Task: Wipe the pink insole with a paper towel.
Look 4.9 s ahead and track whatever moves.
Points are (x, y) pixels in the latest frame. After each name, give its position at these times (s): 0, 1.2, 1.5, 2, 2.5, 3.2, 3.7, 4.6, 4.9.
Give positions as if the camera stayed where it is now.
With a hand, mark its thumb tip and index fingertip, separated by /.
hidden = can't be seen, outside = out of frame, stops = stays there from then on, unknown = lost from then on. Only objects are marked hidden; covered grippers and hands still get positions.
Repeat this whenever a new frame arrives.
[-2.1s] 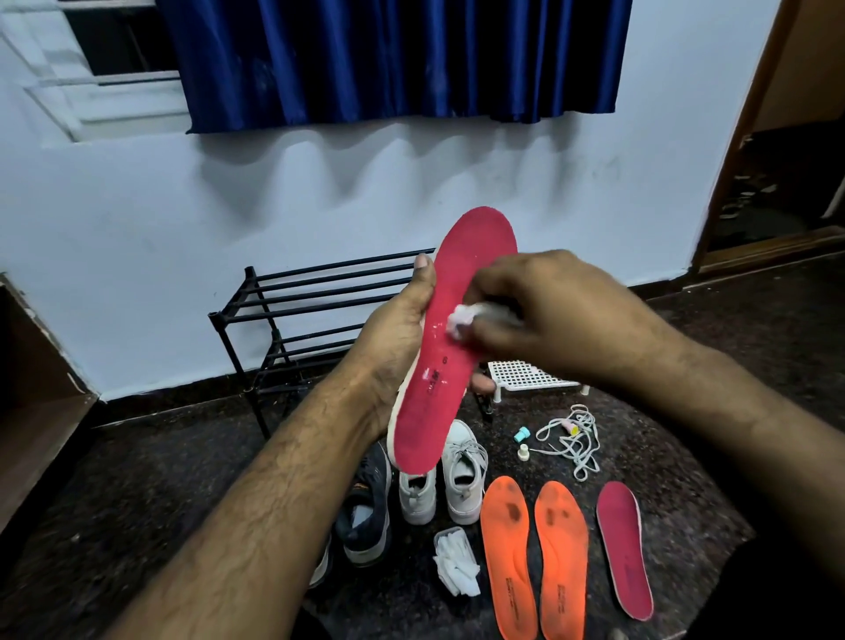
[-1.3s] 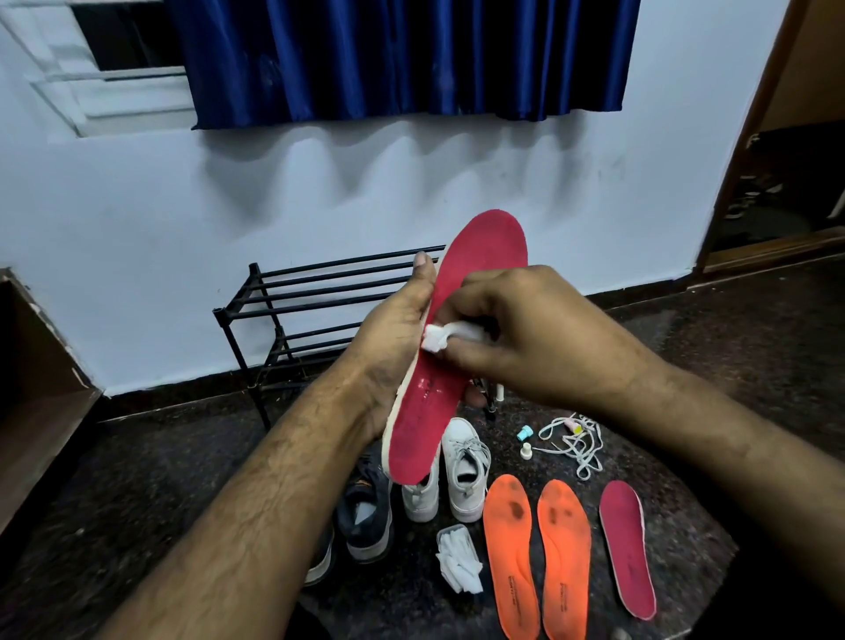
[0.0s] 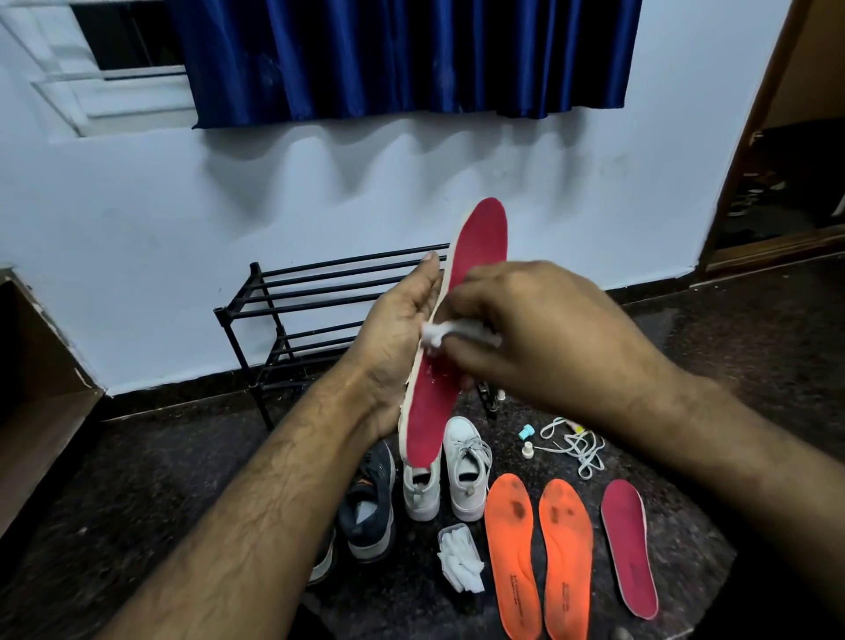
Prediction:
pink insole: (449, 330) (456, 315) (446, 308) (436, 301) (424, 291) (430, 298) (422, 290) (445, 299) (435, 297)
white paper towel: (452, 334) (474, 293) (447, 338) (433, 369) (429, 352) (436, 347) (425, 403) (455, 325) (467, 327)
left hand: (446, 256)/(498, 290) (449, 255)/(525, 305) (440, 248)/(503, 298) (429, 246)/(493, 291) (402, 241)/(477, 272) (420, 250)/(487, 280) (399, 247)/(480, 289) (430, 253)/(484, 278) (418, 250)/(476, 272)
right hand: (433, 337)/(458, 342) (455, 297)/(467, 298) (428, 345)/(449, 345) (415, 381)/(430, 374) (414, 367)/(428, 361) (422, 352)/(436, 344) (436, 401)/(430, 399) (458, 332)/(448, 325) (459, 340)/(457, 322)

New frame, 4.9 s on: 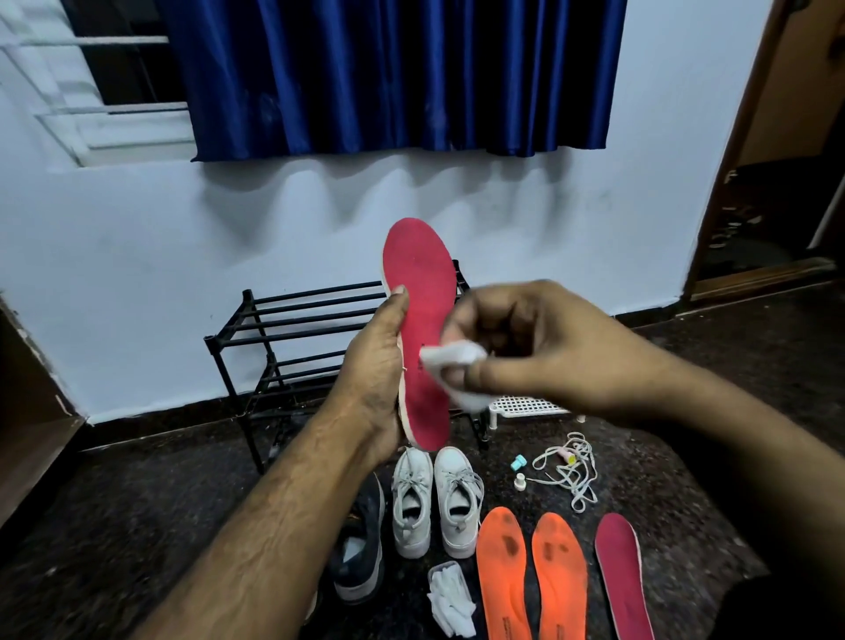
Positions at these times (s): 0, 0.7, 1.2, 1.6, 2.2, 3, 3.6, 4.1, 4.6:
pink insole: (425, 333) (444, 410) (469, 429) (420, 389) (434, 410) (451, 413) (441, 406) (430, 394) (428, 394)
white paper towel: (456, 367) (464, 332) (457, 330) (402, 456) (420, 383) (448, 329) (444, 356) (421, 362) (441, 346)
left hand: (409, 287)/(466, 308) (426, 294)/(469, 311) (437, 293)/(490, 328) (371, 276)/(420, 286) (393, 287)/(439, 284) (421, 290)/(467, 290) (397, 282)/(442, 281) (376, 279)/(422, 278) (373, 277)/(416, 274)
right hand: (448, 379)/(446, 361) (456, 337)/(460, 331) (445, 331)/(461, 331) (398, 465)/(389, 453) (405, 395)/(407, 393) (438, 331)/(435, 327) (421, 359)/(439, 362) (425, 368)/(426, 354) (441, 350)/(435, 323)

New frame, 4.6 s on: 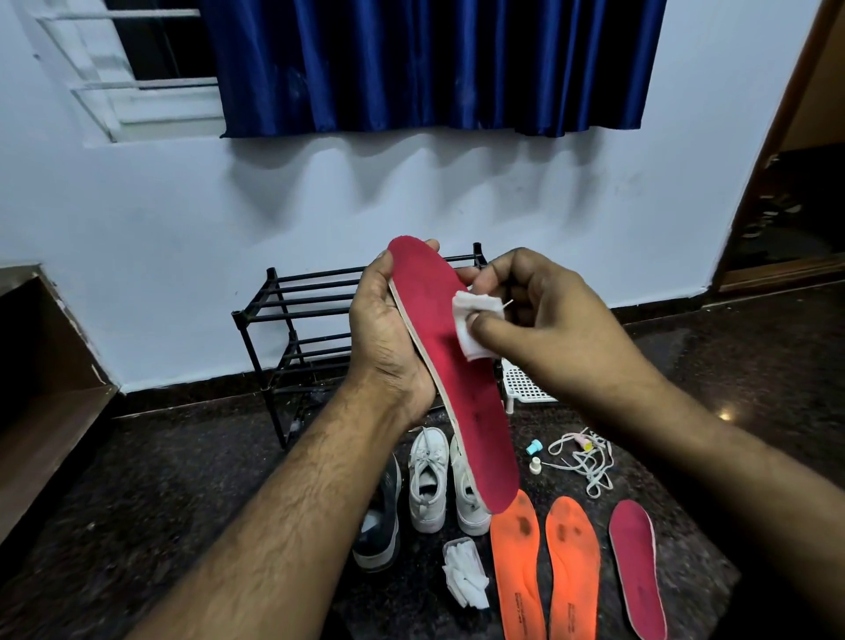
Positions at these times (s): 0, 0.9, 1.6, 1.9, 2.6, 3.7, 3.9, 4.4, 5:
pink insole: (458, 369) (497, 412) (510, 416) (520, 409) (585, 385) (640, 469) (639, 506) (678, 571) (695, 593)
white paper towel: (475, 321) (539, 271) (567, 277) (575, 287) hidden hidden hidden hidden hidden
left hand: (407, 252)/(449, 250) (492, 283)/(540, 309) (501, 284)/(546, 314) (494, 284)/(530, 306) (506, 296)/(537, 305) (614, 446)/(625, 440) (609, 496)/(617, 488) (662, 576)/(669, 560) (675, 586)/(682, 578)
right hand: (475, 325)/(470, 298) (535, 268)/(530, 250) (560, 275)/(560, 256) (575, 279)/(571, 256) (603, 332)/(630, 377) (646, 463)/(672, 476) (648, 501)/(669, 513) (690, 573)/(700, 587) (705, 588)/(724, 604)

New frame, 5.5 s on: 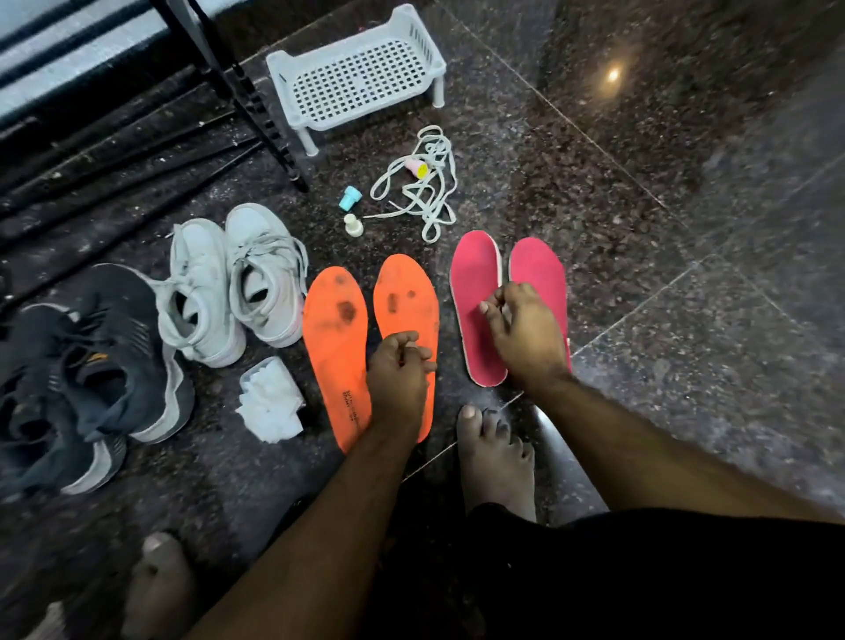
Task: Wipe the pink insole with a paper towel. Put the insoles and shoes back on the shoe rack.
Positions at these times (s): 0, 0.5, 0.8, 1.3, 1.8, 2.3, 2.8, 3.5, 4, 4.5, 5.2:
white paper towel: (506, 314) (431, 345) (407, 354) (388, 360) (370, 366) (330, 382) (317, 376) (300, 380) (252, 396) (275, 385) (282, 376)
left hand: (406, 347)/(416, 338) (360, 386)/(369, 386) (345, 396)/(354, 393) (358, 395)/(340, 372) (356, 380)/(350, 365) (322, 395)/(322, 379) (302, 383)/(307, 376) (275, 379)/(275, 368) (213, 391)/(205, 384) (236, 405)/(232, 410) (261, 389)/(249, 387)
right hand: (486, 304)/(494, 309) (412, 352)/(410, 355) (389, 358)/(383, 363) (372, 351)/(388, 371) (367, 361)/(353, 344) (333, 367)/(318, 373) (328, 378)/(319, 361) (317, 388)/(293, 367) (277, 399)/(254, 392) (312, 389)/(289, 365) (314, 382)/(283, 373)

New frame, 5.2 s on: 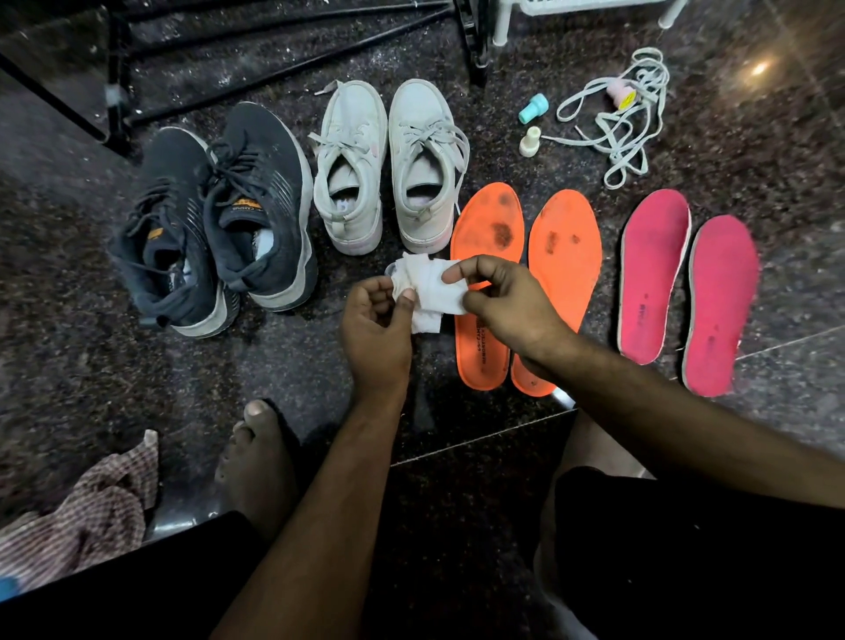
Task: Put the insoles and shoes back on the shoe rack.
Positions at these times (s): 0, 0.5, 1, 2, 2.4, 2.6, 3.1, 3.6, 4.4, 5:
white paper towel: (433, 285) (417, 285) stops
orange insole: (485, 285) (485, 285) (485, 285) (485, 285) (485, 285) (501, 281) (516, 293) (489, 152) hidden outside
orange insole: (560, 286) (560, 286) (560, 286) (560, 286) (560, 286) (562, 288) (570, 288) (619, 155) hidden outside
left hand: (408, 292)/(394, 286) (387, 301)/(387, 290) (401, 303)/(401, 285) (492, 320)/(487, 295) (513, 348)/(480, 294) (512, 341)/(477, 280) (522, 322)/(502, 263) (513, 183)/(490, 32) unknown
right hand: (470, 302)/(445, 282) (450, 296)/(422, 278) (438, 305)/(423, 275) (521, 326)/(516, 284) (533, 346)/(571, 288) (541, 342)/(590, 272) (565, 324)/(586, 255) (586, 218)/(653, 40) unknown

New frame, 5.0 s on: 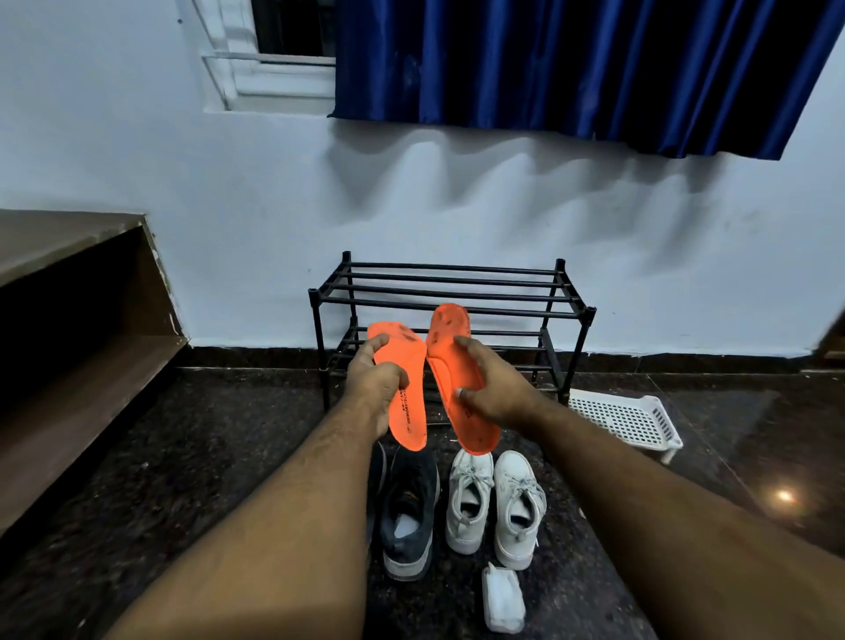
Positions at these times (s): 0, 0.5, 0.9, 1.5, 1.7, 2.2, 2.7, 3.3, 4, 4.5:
orange insole: (403, 381) (369, 384) (384, 376) (383, 390) (386, 399) (385, 386) (382, 365) (394, 354) stops
orange insole: (459, 377) (452, 408) (439, 382) (424, 351) (429, 362) stops
left hand: (403, 386)/(393, 337) (364, 372)/(367, 347) (376, 381)/(379, 346) (379, 388)/(376, 356) (382, 394)/(378, 362) (379, 381)/(368, 360) (371, 371)/(361, 353) (382, 383)/(385, 378) unknown
right hand: (459, 393)/(461, 334) (455, 411)/(452, 366) (440, 393)/(440, 358) (426, 365)/(437, 340) (424, 388)/(434, 375) (397, 384)/(398, 397) (386, 374)/(395, 349) (380, 385)/(387, 364) (431, 400)/(436, 384) (583, 466)/(591, 452)

